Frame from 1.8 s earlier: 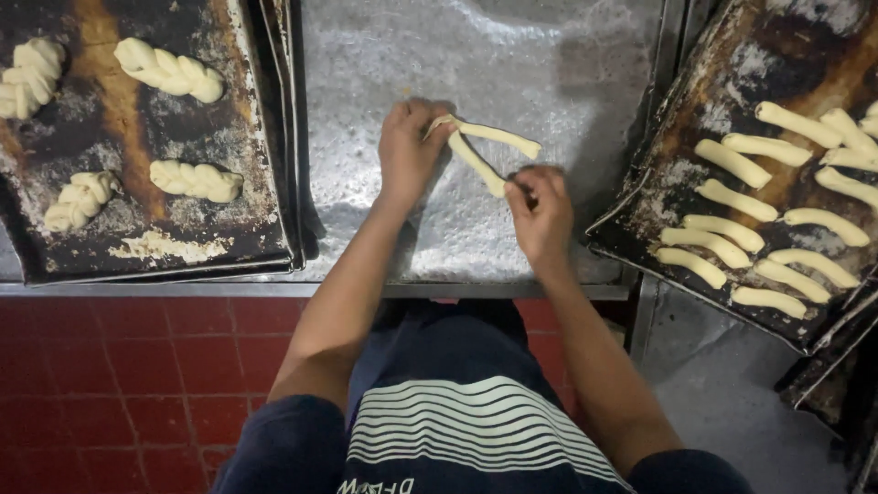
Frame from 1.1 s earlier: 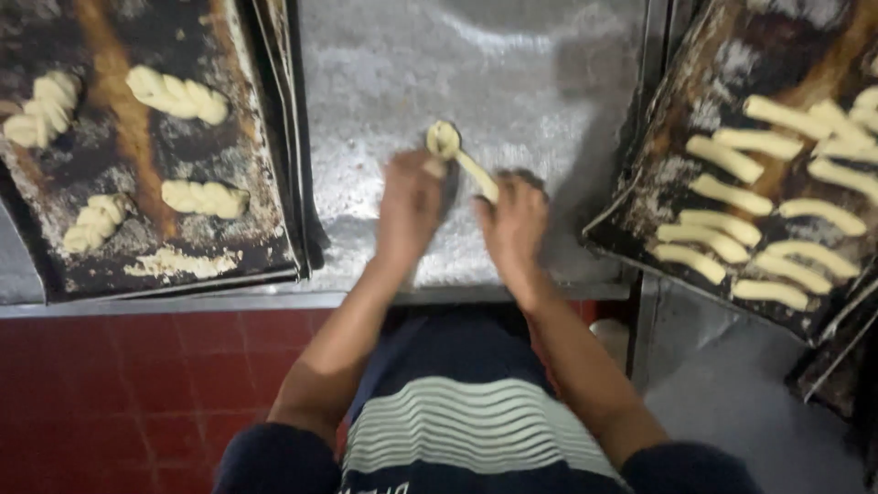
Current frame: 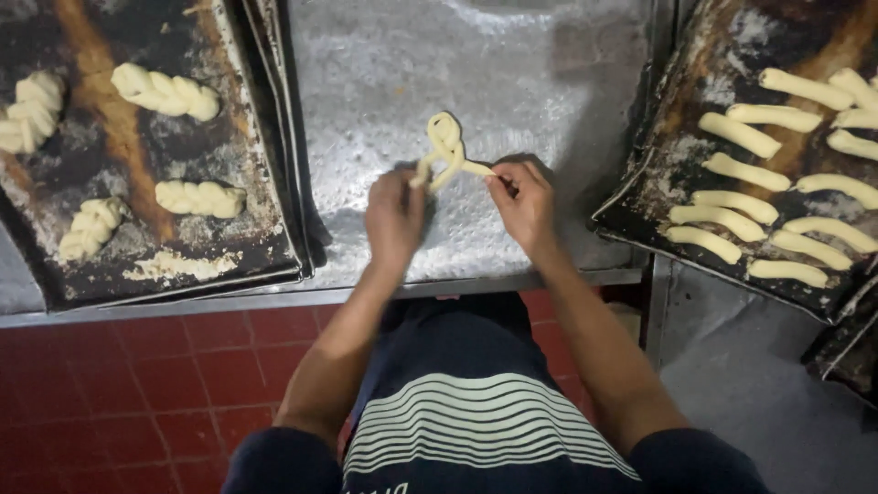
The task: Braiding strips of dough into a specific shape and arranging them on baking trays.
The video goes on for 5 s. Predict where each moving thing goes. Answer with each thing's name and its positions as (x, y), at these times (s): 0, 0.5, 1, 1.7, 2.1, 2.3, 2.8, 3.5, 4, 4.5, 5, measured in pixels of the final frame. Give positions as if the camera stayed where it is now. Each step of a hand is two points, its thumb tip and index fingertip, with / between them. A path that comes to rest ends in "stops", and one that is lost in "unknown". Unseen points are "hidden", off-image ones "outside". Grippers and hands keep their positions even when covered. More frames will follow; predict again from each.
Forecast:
braided dough piece: (446, 148) (449, 156) (459, 163) (430, 148) (51, 22) outside outside stops
dough strip: (805, 88) (805, 88) (805, 88) (805, 88) (805, 88) (805, 88) (805, 88) (805, 88) (871, 101) (770, 65) hidden
dough strip: (774, 117) (774, 117) (774, 117) (774, 117) (774, 117) (774, 117) (774, 117) (774, 117) (779, 179) (814, 246) hidden
left hand: (421, 182)/(415, 174) (460, 224)/(464, 201) (457, 130)/(469, 119) (407, 155)/(400, 137) outside outside (56, 64)/(30, 40) (735, 107)/(738, 81) (849, 116)/(872, 105) (784, 37)/(793, 20) (716, 136)/(735, 125)
right hand: (488, 179)/(494, 172) (466, 228)/(464, 226) (464, 201)/(473, 201) (433, 168)/(444, 137) (53, 18)/outside outside (222, 60)/(216, 48) (819, 137)/(816, 151) (808, 217)/(824, 199) (867, 220)/(861, 227) (761, 136)/(771, 133)

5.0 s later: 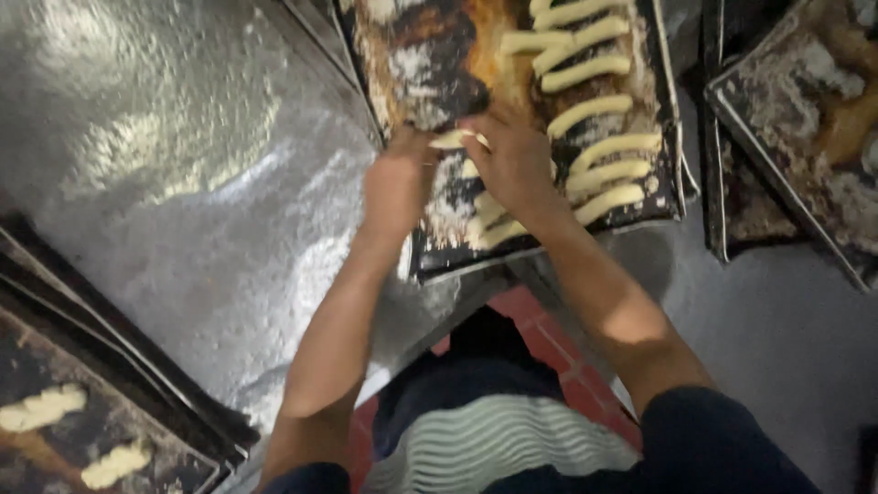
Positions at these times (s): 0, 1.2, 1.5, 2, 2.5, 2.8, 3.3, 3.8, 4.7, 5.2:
dough strip: (454, 139) (323, 313) (305, 306) hidden hidden hidden hidden hidden hidden hidden
braided dough piece: hidden hidden hidden (277, 290) (249, 314) (252, 318) (255, 314) (267, 306) (270, 324) (332, 204)
left hand: (432, 158)/(438, 140) (247, 298)/(239, 289) (271, 322)/(276, 303) (266, 259)/(256, 262) (300, 340)/(288, 327) (279, 330)/(266, 320) (250, 337)/(245, 336) (322, 342)/(313, 328) (239, 333)/(227, 309) (312, 204)/(302, 192)
right hand: (458, 138)/(466, 129) (311, 325)/(303, 311) (318, 309)/(321, 291) (343, 293)/(343, 287) (320, 319)/(318, 312) (298, 331)/(301, 324) (312, 309)/(315, 303) (326, 343)/(324, 344) (322, 316)/(320, 279) (360, 214)/(371, 161)

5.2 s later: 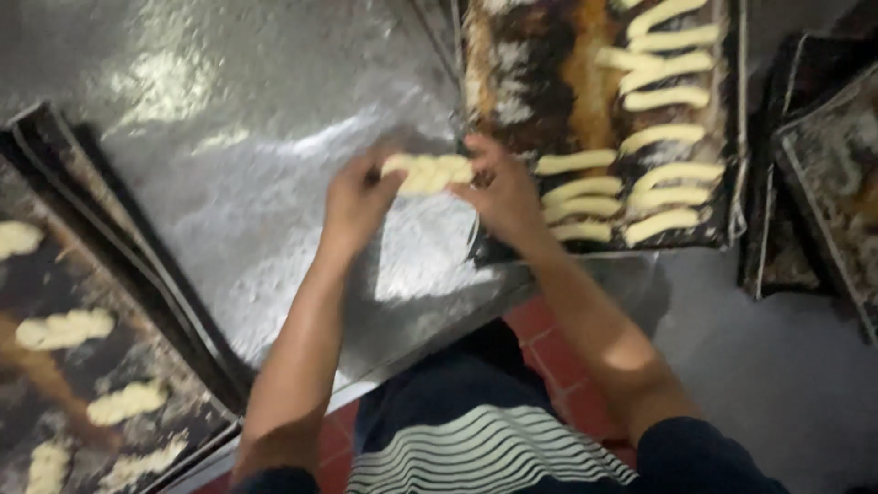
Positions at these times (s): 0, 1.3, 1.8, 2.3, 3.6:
braided dough piece: (428, 173) hidden outside hidden hidden
dough strip: (575, 162) (529, 150) (509, 134) (404, 225) (306, 272)
dough strip: (582, 187) (570, 178) hidden hidden (365, 300)
dough strip: (628, 60) (628, 60) (624, 65) (568, 58) hidden
left hand: (407, 169)/(395, 157) (526, 127)/(514, 102) (539, 126)/(535, 127) (431, 213)/(425, 208) (324, 302)/(320, 295)
right hand: (445, 189)/(466, 140) (596, 158)/(588, 157) (684, 64)/(679, 58) (564, 51)/(569, 54) (367, 313)/(363, 292)

